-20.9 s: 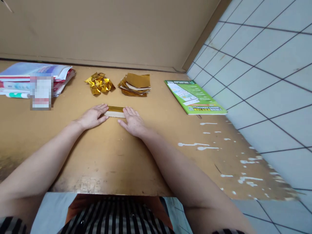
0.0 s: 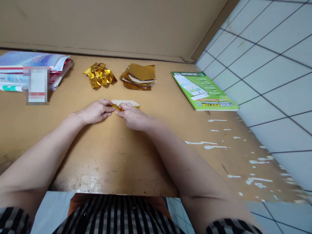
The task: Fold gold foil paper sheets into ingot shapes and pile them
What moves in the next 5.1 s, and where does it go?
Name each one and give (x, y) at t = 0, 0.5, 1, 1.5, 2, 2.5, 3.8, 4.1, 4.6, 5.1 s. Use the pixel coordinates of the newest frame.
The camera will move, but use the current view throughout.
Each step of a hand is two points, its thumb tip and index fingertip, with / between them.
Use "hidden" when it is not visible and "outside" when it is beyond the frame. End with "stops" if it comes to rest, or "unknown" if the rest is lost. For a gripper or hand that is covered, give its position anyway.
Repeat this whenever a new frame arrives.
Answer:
left hand: (111, 113)/(117, 111) (116, 112)/(116, 112) (113, 108)/(116, 109) (122, 117)/(125, 113) (124, 120)/(127, 113) (124, 120)/(127, 113) (123, 121)/(128, 113) (124, 121)/(128, 112) (123, 120)/(127, 114) (124, 121)/(125, 116)
right hand: (119, 116)/(114, 117) (139, 99)/(132, 98) (141, 111)/(133, 108) (137, 114)/(130, 112) (135, 115)/(130, 113) (134, 115)/(128, 111) (133, 108)/(133, 109) (133, 108)/(135, 108) (134, 107)/(134, 108) (125, 117)/(123, 111)

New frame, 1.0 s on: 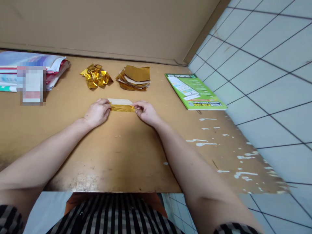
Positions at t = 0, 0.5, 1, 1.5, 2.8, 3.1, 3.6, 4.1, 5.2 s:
left hand: (110, 108)/(112, 110) (118, 117)/(121, 113) (120, 120)/(123, 113) (120, 119)/(123, 113) (119, 120)/(124, 113) (120, 120)/(124, 112) (119, 120)/(123, 114) (120, 120)/(121, 116) (119, 120)/(124, 114)
right hand: (136, 111)/(128, 108) (133, 114)/(126, 112) (130, 115)/(126, 113) (129, 114)/(124, 111) (128, 108)/(129, 109) (129, 108)/(130, 108) (130, 107)/(130, 108) (121, 116)/(119, 111) (122, 116)/(123, 106)

